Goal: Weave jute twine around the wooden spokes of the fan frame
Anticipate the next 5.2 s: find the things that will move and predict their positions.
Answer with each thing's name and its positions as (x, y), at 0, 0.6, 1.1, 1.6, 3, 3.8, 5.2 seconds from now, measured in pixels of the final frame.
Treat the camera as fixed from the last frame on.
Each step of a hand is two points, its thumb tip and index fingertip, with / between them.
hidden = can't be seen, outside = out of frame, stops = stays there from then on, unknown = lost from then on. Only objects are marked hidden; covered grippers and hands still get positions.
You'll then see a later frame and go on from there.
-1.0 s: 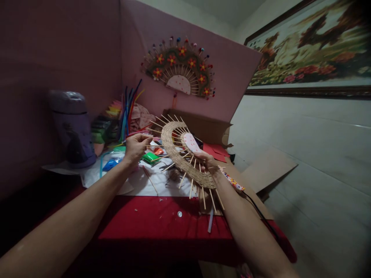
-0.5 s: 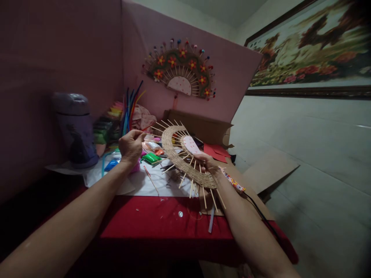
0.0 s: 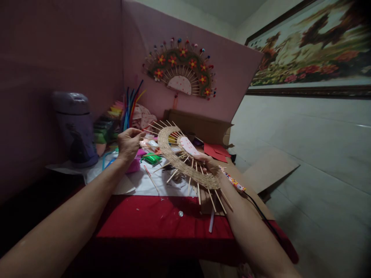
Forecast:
fan frame with wooden spokes and woven jute: hidden (187, 154) (196, 148) (206, 142) (202, 147) (200, 146) (199, 148)
strand of jute twine: (145, 132) (168, 153) (179, 165) (173, 132) (183, 113) (168, 121) (167, 122)
small bundle of jute twine: (176, 176) (176, 176) (175, 174) (158, 159) hidden hidden (145, 147)
left hand: (146, 133)/(144, 134) (171, 154)/(169, 151) (182, 180)/(185, 175) (166, 142)/(166, 148) (182, 128)/(179, 131) (148, 147)/(148, 147) (157, 133)/(153, 136)

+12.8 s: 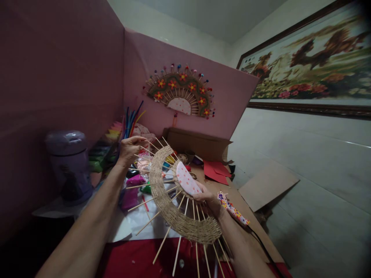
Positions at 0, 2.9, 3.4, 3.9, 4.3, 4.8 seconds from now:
fan frame with wooden spokes and woven jute: (177, 193) hidden hidden hidden (194, 175) (196, 169)

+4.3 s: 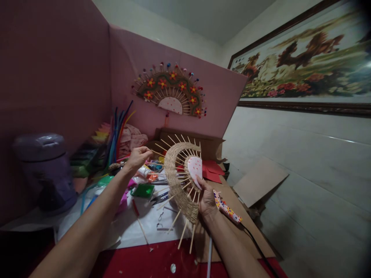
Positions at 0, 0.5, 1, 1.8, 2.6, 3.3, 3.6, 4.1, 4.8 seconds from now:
fan frame with wooden spokes and woven jute: (185, 176) (187, 169) (190, 165) (189, 166) (176, 167) (180, 168) stops
strand of jute twine: (154, 156) (154, 156) (159, 160) (142, 150) (148, 148) (181, 188) (180, 190) (178, 193) (178, 189)
left hand: (153, 153)/(152, 157) (154, 152)/(150, 158) (158, 158)/(158, 158) (137, 145)/(139, 142) (152, 140)/(152, 144) (185, 187)/(181, 187) (184, 189)/(176, 192) (184, 191)/(175, 195) (181, 184)/(177, 194)
right hand: (196, 177)/(194, 171) (195, 179)/(196, 171) (195, 177)/(198, 172) (190, 177)/(194, 176) (182, 179)/(182, 184) (180, 184)/(182, 188) (178, 189)/(179, 192) (178, 192)/(177, 195) (179, 187)/(179, 192)

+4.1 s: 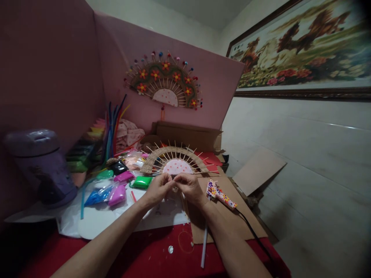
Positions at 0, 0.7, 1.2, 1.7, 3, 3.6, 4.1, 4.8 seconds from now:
left hand: (179, 181)/(171, 185) (175, 174)/(173, 184) (177, 177)/(172, 184) (175, 174)/(173, 181) (177, 181)/(176, 186) (178, 180)/(176, 186) (178, 180)/(176, 186) (172, 177)/(170, 188)
right hand: (174, 182)/(173, 185) (174, 177)/(174, 182) (175, 179)/(175, 183) (175, 176)/(175, 180) (173, 177)/(177, 181) (174, 177)/(177, 181) (175, 176)/(177, 181) (177, 175)/(177, 179)

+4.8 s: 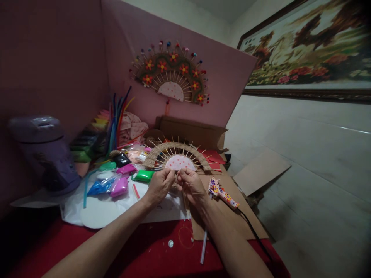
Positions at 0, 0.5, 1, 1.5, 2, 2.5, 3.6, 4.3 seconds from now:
strand of jute twine: (176, 174) (181, 177) (183, 178) (180, 173) stops
left hand: (175, 172)/(172, 183) (181, 179)/(180, 184) (184, 180)/(177, 189) (179, 173)/(180, 173) (178, 174)/(175, 180) (179, 176)/(177, 178) (177, 172)/(175, 179) (179, 171)/(177, 178)

